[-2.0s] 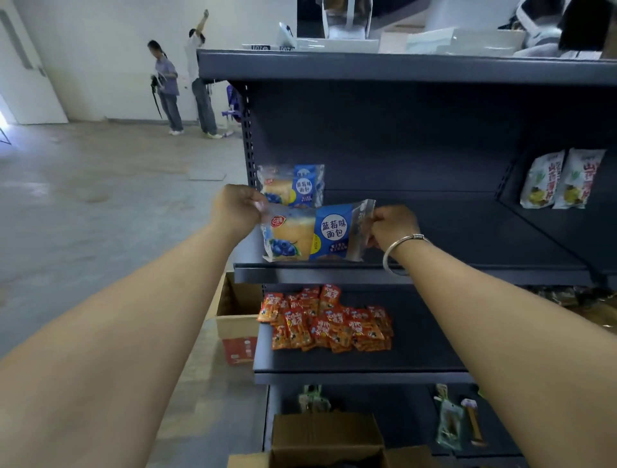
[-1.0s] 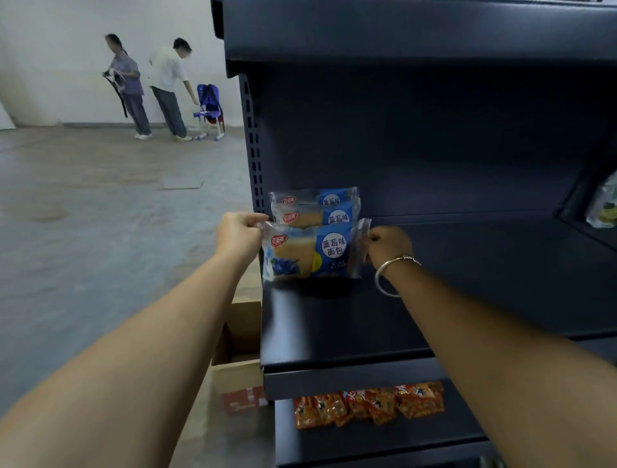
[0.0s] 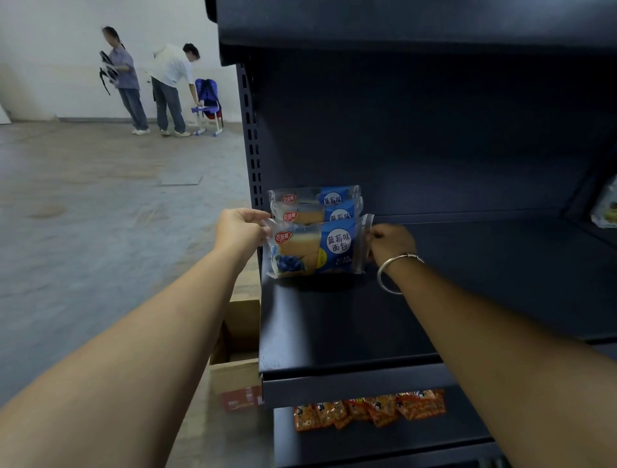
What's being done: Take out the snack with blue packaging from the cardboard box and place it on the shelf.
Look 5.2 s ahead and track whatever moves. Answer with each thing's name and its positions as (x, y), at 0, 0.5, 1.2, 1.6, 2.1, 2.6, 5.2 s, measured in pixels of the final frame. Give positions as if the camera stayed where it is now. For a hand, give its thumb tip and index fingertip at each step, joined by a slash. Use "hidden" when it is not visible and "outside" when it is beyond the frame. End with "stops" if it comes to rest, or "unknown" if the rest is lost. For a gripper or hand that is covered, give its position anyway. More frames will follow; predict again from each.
left hand: (266, 231)/(268, 217) (272, 230)/(272, 218) (281, 247)/(259, 215) (293, 271)/(259, 233) (349, 375)/(293, 308) outside outside
right hand: (370, 234)/(365, 247) (372, 234)/(368, 247) (372, 240)/(384, 224) (375, 274)/(400, 244) (430, 366)/(450, 305) outside/(513, 457) outside

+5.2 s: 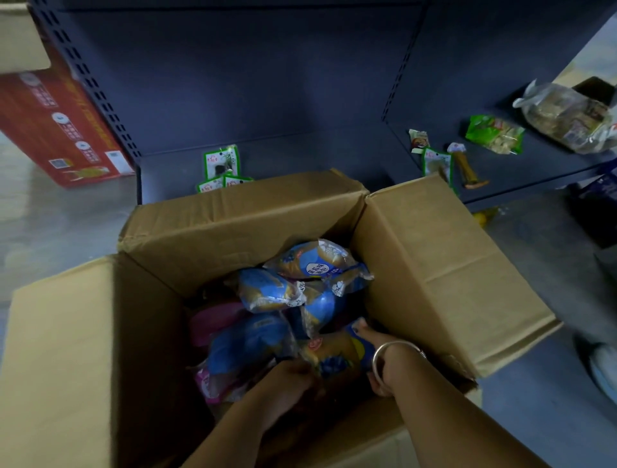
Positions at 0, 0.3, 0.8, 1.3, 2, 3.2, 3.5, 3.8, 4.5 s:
blue blueberry bread packet: (334, 352) (335, 353) (354, 351) hidden hidden hidden hidden hidden hidden
left hand: (311, 387)/(320, 388) (308, 399)/(320, 393) (291, 374)/(294, 369) unknown
right hand: (355, 316)/(366, 349) (342, 331)/(349, 339) (387, 364)/(384, 340) unknown

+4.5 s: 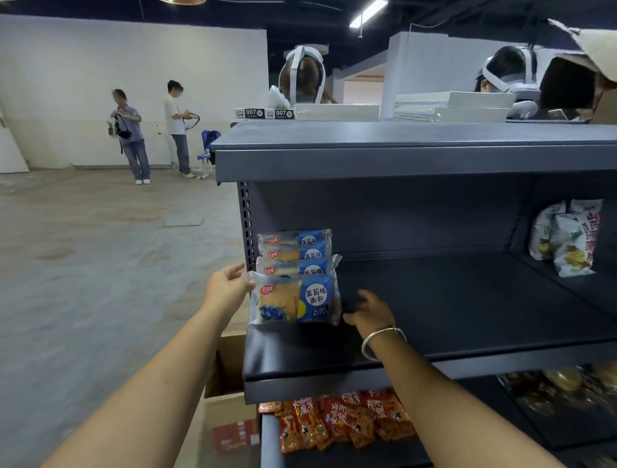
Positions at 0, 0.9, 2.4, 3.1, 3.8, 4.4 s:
left hand: (253, 285)/(243, 263) outside outside outside outside outside
right hand: (343, 317)/(357, 292) outside outside outside outside outside

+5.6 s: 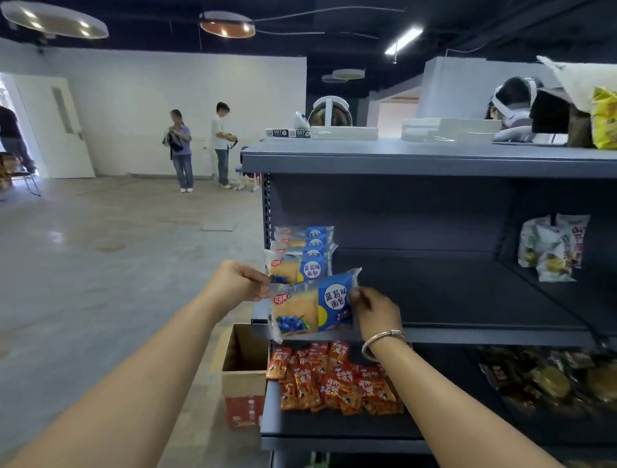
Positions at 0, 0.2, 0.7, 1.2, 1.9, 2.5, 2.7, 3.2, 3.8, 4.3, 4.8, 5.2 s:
blue blueberry bread packet: (312, 306) (304, 299) (305, 285) (303, 294) (304, 295) (302, 290) (306, 287) stops
left hand: (260, 291)/(269, 284) (251, 279)/(264, 274) (253, 265)/(264, 262) (255, 268)/(265, 267) (263, 273)/(271, 266) (274, 283)/(258, 253) (284, 303)/(260, 271) (332, 427)/(309, 380) outside outside outside outside
right hand: (354, 289)/(349, 291) (332, 288)/(333, 284) (324, 298)/(335, 276) (320, 311)/(328, 305) (325, 313)/(333, 298) (333, 318)/(366, 281) (346, 338)/(383, 296) (396, 444)/(435, 394) outside outside outside outside

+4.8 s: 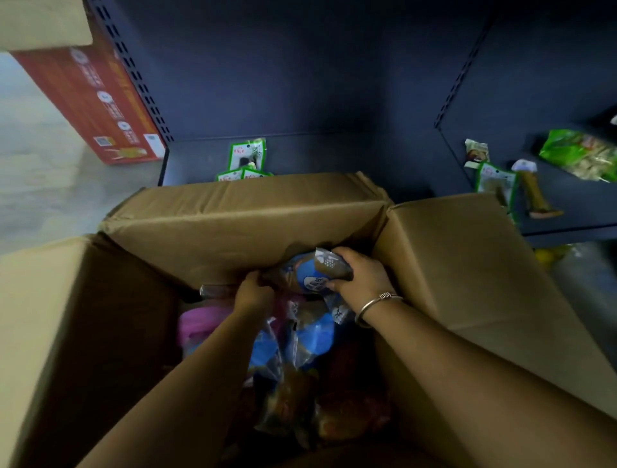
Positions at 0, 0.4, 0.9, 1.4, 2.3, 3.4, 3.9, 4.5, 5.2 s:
left hand: (268, 291)/(270, 277) (272, 289)/(280, 280) (176, 120)/(188, 72) unknown
right hand: (327, 283)/(329, 250) (334, 272)/(336, 247) (472, 148)/(445, 143) unknown

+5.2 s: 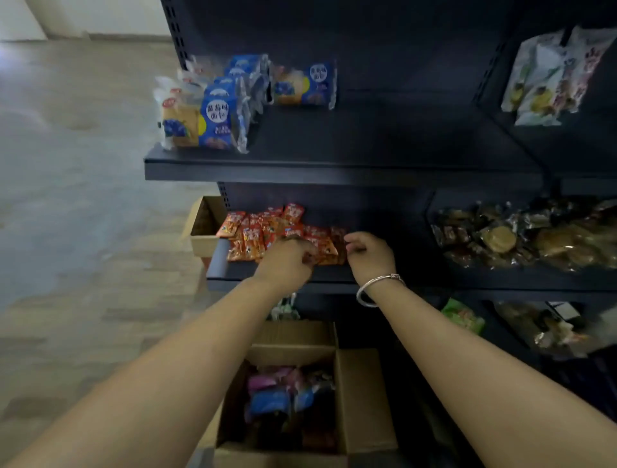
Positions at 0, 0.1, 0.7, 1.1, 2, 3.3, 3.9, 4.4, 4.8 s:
blue blueberry bread packet: (269, 401) (269, 401) (269, 401) (269, 401) (267, 399) (297, 308) (296, 130) (289, 45) (292, 63)
left hand: (308, 256)/(316, 252) (297, 278)/(303, 273) (250, 390)/(254, 390) (252, 420)/(254, 406) (260, 406)/(254, 398) (256, 273)/(261, 287) (229, 111)/(238, 122) (236, 48)/(245, 43) (262, 58)/(268, 66)
right hand: (355, 250)/(343, 238) (354, 270)/(344, 260) (307, 384)/(304, 379) (294, 415)/(292, 413) (283, 395)/(286, 399) (332, 291)/(338, 305) (352, 183)/(358, 171) (334, 113)/(337, 112) (337, 115)/(333, 112)

